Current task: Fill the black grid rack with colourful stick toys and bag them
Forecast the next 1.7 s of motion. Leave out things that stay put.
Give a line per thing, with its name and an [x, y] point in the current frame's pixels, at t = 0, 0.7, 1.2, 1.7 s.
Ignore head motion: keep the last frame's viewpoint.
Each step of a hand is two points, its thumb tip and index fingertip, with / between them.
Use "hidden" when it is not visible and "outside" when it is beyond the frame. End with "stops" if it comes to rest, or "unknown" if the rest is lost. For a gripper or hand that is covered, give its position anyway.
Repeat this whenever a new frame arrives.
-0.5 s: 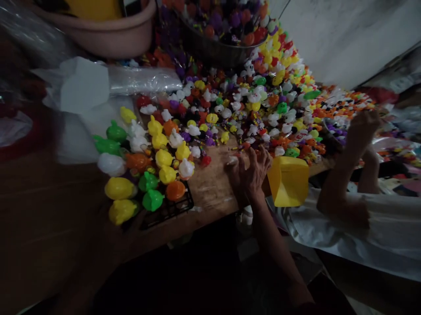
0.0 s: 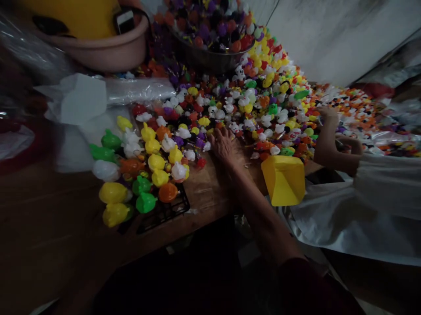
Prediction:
orange stick toy with red base: hidden hidden [200, 178] [204, 167]
right hand: [212, 136]/[214, 131] [237, 139]/[236, 137] [218, 187]/[214, 179] [215, 178]/[212, 177]

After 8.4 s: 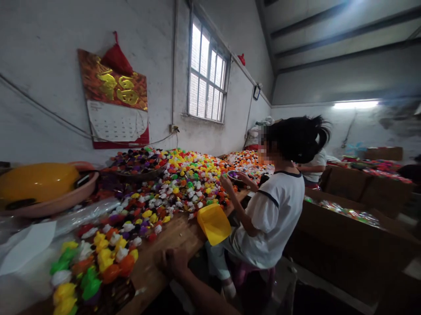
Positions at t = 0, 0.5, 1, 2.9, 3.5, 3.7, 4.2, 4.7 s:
white stick toy with orange base: hidden hidden hidden [149, 211] [127, 225] [135, 232] [104, 270] [90, 282]
right hand: [165, 254]/[167, 260] [165, 254]/[166, 261] [164, 250]/[165, 260] [151, 224]/[154, 226] [130, 239]/[132, 240] [136, 250]/[140, 251] [103, 299]/[108, 306] [85, 312]/outside

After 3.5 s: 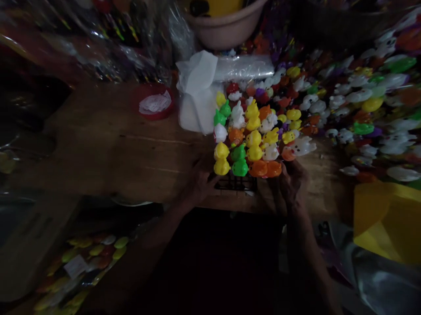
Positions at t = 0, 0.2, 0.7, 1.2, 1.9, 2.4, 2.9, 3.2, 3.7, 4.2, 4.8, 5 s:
white stick toy with orange base: [301, 147] [309, 171] [253, 193] [235, 186] [237, 187] [228, 189] [225, 179] stops
yellow stick toy with white base: hidden hidden hidden hidden hidden hidden hidden hidden [298, 177] [250, 183] [245, 183] [239, 182]
left hand: [222, 173]/[220, 166] [220, 172]/[218, 165] [214, 183]/[220, 172] [217, 185]/[223, 174] [217, 187]/[218, 186] [217, 188]/[218, 186] [224, 190]/[225, 189] [219, 189]/[224, 188] [223, 184]/[223, 180] [221, 184]/[224, 181] [237, 200]/[240, 186] [256, 181]/[265, 170]
right hand: [276, 158]/[273, 157] [275, 177]/[273, 178] [233, 194]/[233, 199] [221, 189]/[222, 194] [221, 188]/[222, 189] [220, 190]/[218, 190] [309, 144]/[298, 136] [300, 144]/[297, 135] [281, 188]/[285, 190] [239, 188]/[234, 191] [233, 190]/[228, 188] [278, 183]/[270, 178]

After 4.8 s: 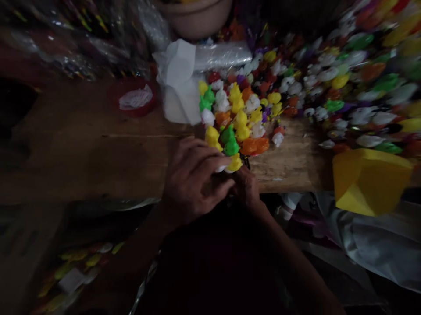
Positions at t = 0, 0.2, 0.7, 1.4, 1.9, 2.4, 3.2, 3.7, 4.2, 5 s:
yellow duck stick toy: hidden hidden hidden [267, 169] [242, 166] [238, 165] stops
left hand: [227, 176]/[228, 163] [244, 160]/[249, 148] [239, 158]/[242, 144] [233, 164]/[229, 157] [230, 164]/[230, 156] [268, 214]/[271, 211] [243, 209]/[245, 179] [246, 205]/[248, 181] [248, 198]/[247, 181] [247, 198]/[249, 181]
right hand: [225, 174]/[220, 174] [263, 161]/[256, 157] [288, 101]/[284, 101] [248, 176]/[246, 174] [235, 174]/[233, 174] unknown

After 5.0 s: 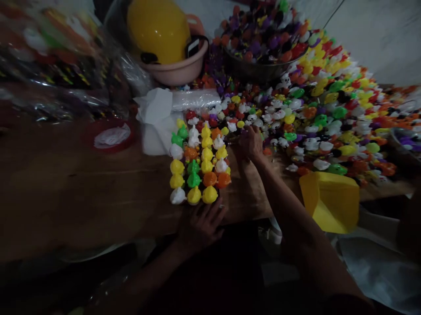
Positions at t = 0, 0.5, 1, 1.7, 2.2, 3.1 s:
right hand: [244, 136]/[242, 127] [250, 166]/[246, 166] [254, 144]/[250, 151] [323, 155]/[326, 153] [339, 140]/[332, 143] [277, 144]/[274, 148]

